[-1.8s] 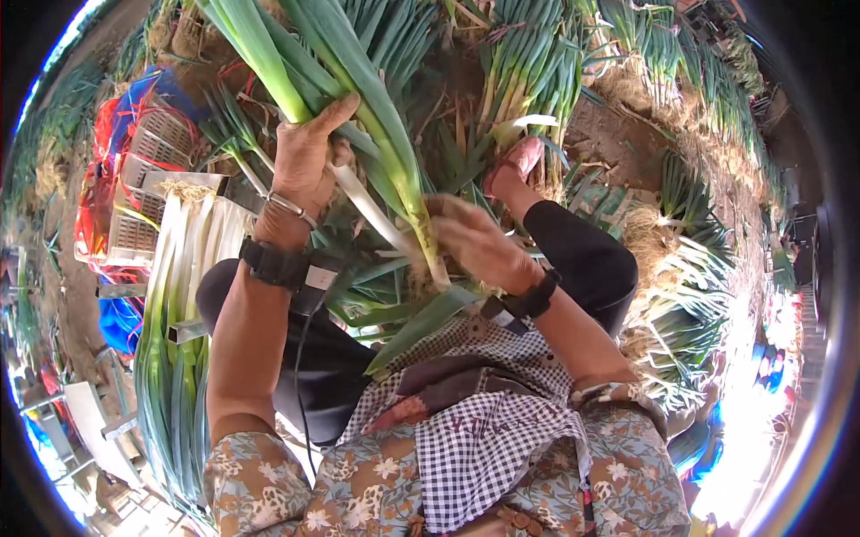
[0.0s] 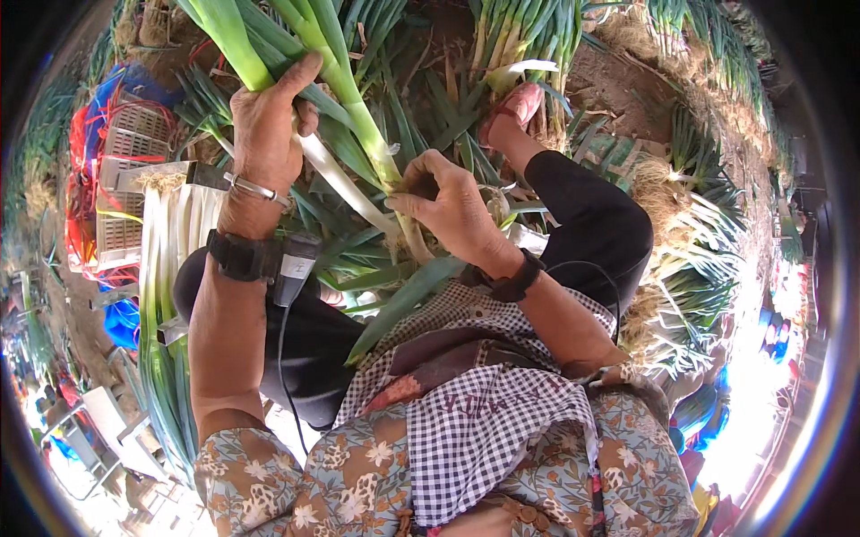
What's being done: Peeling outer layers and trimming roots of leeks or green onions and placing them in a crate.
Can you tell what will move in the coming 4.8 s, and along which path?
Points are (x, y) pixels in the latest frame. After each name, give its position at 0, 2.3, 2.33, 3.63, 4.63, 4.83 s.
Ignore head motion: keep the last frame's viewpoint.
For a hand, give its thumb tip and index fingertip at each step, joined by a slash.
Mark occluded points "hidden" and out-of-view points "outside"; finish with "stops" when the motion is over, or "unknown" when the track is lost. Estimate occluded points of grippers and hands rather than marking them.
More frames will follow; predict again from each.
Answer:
peeled leek with white stalk: (289, 121) (245, 126) (246, 126) (259, 126) (247, 147) (242, 150)
leek with long bent stalk: (365, 134) (267, 96) (268, 96) (286, 102) (277, 120) (275, 125)
left hand: (316, 59)/(311, 60) (238, 70)/(252, 62) (240, 69)/(254, 61) (263, 75)/(280, 57) (245, 98)/(264, 73) (242, 100)/(262, 74)
right hand: (395, 203)/(414, 188) (391, 162)/(387, 147) (393, 161)/(389, 145) (386, 167)/(382, 159) (375, 177)/(375, 166) (370, 181)/(367, 168)

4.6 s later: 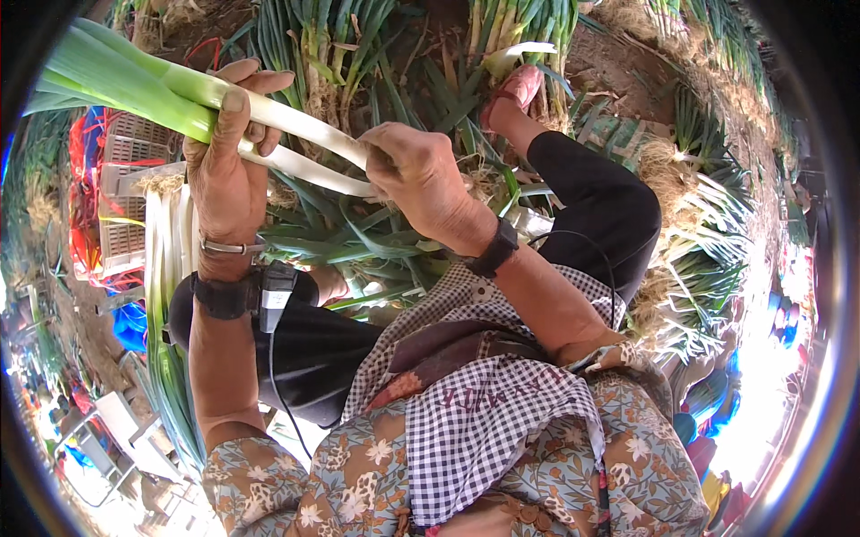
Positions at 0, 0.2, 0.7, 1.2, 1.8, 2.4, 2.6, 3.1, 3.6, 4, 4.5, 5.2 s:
peeled leek with white stalk: (239, 141) (234, 144) (226, 154) (216, 175) (215, 164) (203, 165) (197, 164) (210, 161) (210, 170) (215, 173) (229, 166) (235, 163)
leek with long bent stalk: (269, 113) (267, 117) (263, 125) (258, 147) (248, 144) (237, 153) (237, 152) (245, 147) (243, 149) (247, 151) (255, 137) (263, 137)
left hand: (233, 92)/(252, 67) (230, 95)/(250, 69) (226, 105)/(249, 70) (226, 129)/(253, 86) (210, 127)/(230, 90) (182, 114)/(196, 98) (172, 116)/(184, 98) (188, 108)/(190, 100) (194, 108)/(194, 114) (202, 110)/(199, 120) (211, 116)/(210, 122) (211, 128)/(219, 97)
right hand: (372, 164)/(371, 153) (367, 169)/(364, 156) (354, 164)/(352, 155) (359, 169)/(350, 178) (346, 200)/(353, 182) (406, 143)/(394, 146) (421, 155)/(416, 161) (395, 197)/(399, 172) (384, 190)/(387, 176) (396, 200)/(390, 182) (406, 188)/(401, 173) (392, 177)/(397, 171)

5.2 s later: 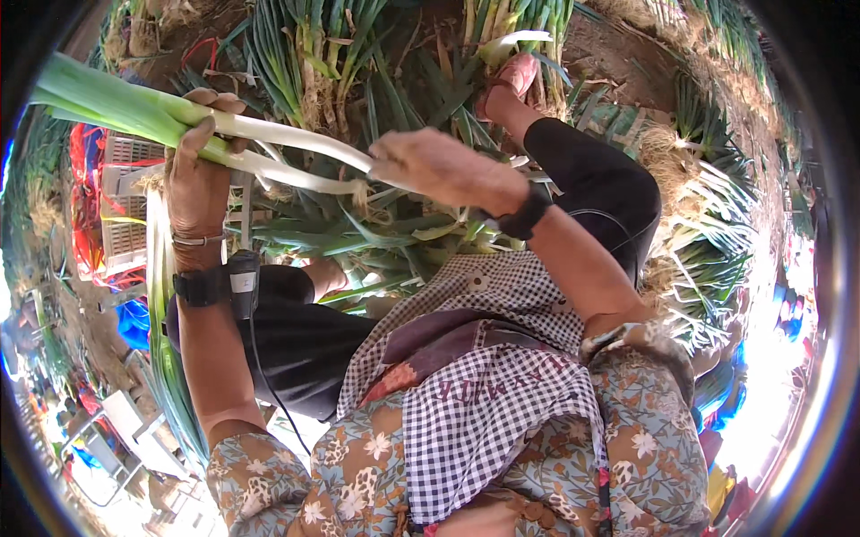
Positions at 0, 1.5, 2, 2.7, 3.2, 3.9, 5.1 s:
peeled leek with white stalk: (228, 156) (114, 269) (117, 343) (185, 307) hidden hidden hidden
leek with long bent stalk: (255, 129) (132, 200) (108, 312) (182, 298) hidden hidden hidden
thick leek with bushy roots: hidden hidden hidden hidden hidden (395, 70) (357, 91)
left hand: (204, 122)/(211, 92) (43, 296)/(46, 253) (80, 423)/(73, 400) (182, 325)/(177, 315) (194, 325)/(190, 312) (283, 198)/(290, 159) (285, 186)/(290, 149)
right hand: (385, 166)/(390, 159) (344, 179)/(335, 149) (213, 190)/(203, 181) (209, 154)/(187, 148) (410, 192)/(410, 187) (438, 113)/(434, 104) (346, 158)/(343, 164)

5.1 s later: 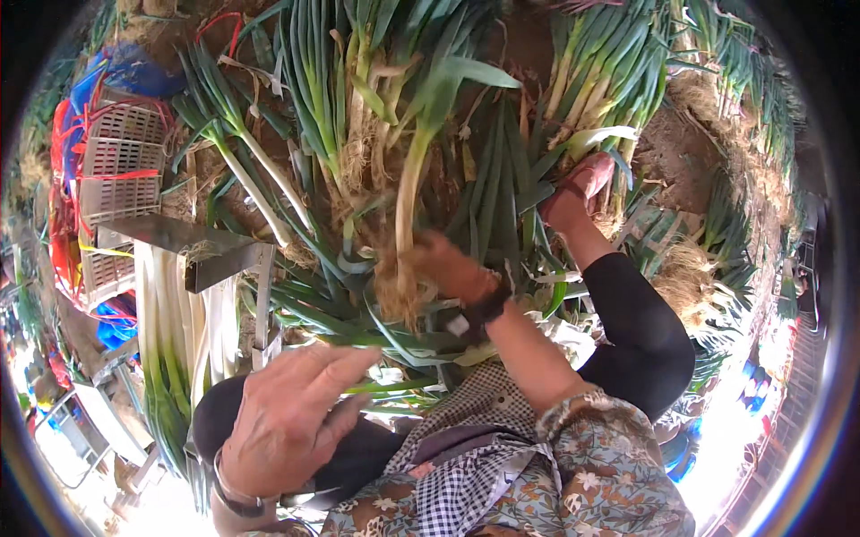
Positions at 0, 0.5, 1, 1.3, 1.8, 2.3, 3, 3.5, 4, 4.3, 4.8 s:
thick leek with bushy roots: (417, 154) (467, 179) (420, 225) (429, 244) (418, 221) (420, 242) (462, 233) (488, 255) (464, 221) (392, 223) (370, 250)
left hand: (364, 399)/(372, 354) (427, 310)/(419, 266) (472, 212)/(477, 176) (470, 234)/(480, 194) (440, 273)/(470, 200) (424, 269)/(464, 193) (483, 314)/(528, 283) (544, 414)/(543, 369) (539, 338)/(514, 296) (359, 285)/(489, 158) (351, 247)/(454, 135)
right hand: (396, 259)/(386, 251) (447, 352)/(444, 347) (461, 369)/(455, 336) (472, 316)/(458, 275) (454, 303)/(449, 284) (449, 378)/(450, 352) (486, 386)/(483, 377) (490, 472)/(488, 455) (464, 438)/(472, 426) (480, 409)/(433, 386) (500, 367)/(474, 372)

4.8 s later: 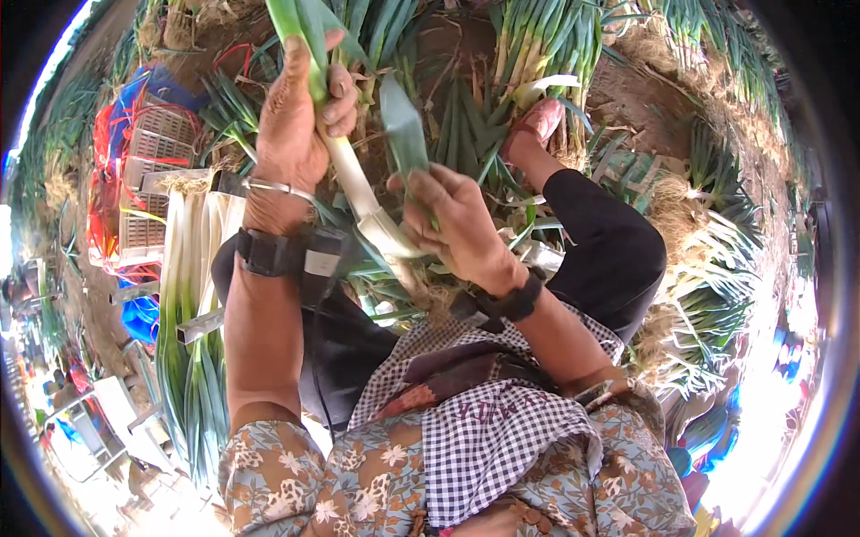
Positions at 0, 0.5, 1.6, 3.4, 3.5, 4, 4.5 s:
thick leek with bushy roots: (336, 145) (208, 163) (264, 160) (247, 160) (243, 162) (260, 167) (247, 167)
left hand: (291, 41)/(347, 39) (111, 115)/(166, 68) (167, 87)/(218, 74) (117, 139)/(171, 111) (119, 139)/(168, 120) (147, 105)/(189, 81) (130, 119)/(170, 93)
right hand: (413, 171)/(400, 188) (501, 258)/(501, 251) (384, 256)/(398, 255) (451, 224)/(449, 212) (428, 218)/(421, 197) (406, 217)/(395, 235) (442, 187)/(443, 157)

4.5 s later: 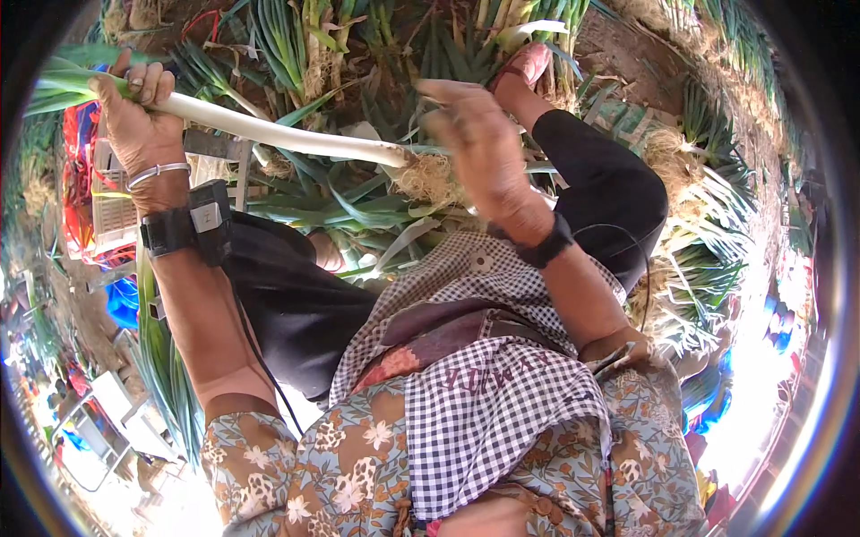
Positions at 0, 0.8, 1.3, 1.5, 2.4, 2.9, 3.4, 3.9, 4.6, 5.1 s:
thick leek with bushy roots: (215, 117) (120, 224) (162, 305) (171, 279) hidden hidden hidden hidden hidden hidden
leek with dirty yellowish stalk: hidden hidden hidden hidden (377, 24) (377, 24) (381, 24) (358, 24) outside hidden
left hand: (92, 84)/(133, 52) (48, 240)/(61, 242) (146, 338)/(146, 330) (163, 299)/(170, 283) (181, 32)/(218, 12) (266, 49)/(289, 54) (281, 51)/(304, 59) (292, 44)/(315, 51) (357, 14)/(381, 31) (414, 112)/(423, 106)
right hand: (428, 119)/(429, 87) (523, 176)/(524, 171) (492, 171)/(494, 172) (493, 169)/(497, 165) (436, 102)/(438, 102) (449, 106)/(448, 102) (392, 112)/(406, 114) (378, 161)/(371, 174) (469, 250)/(465, 236) (412, 154)/(418, 128)

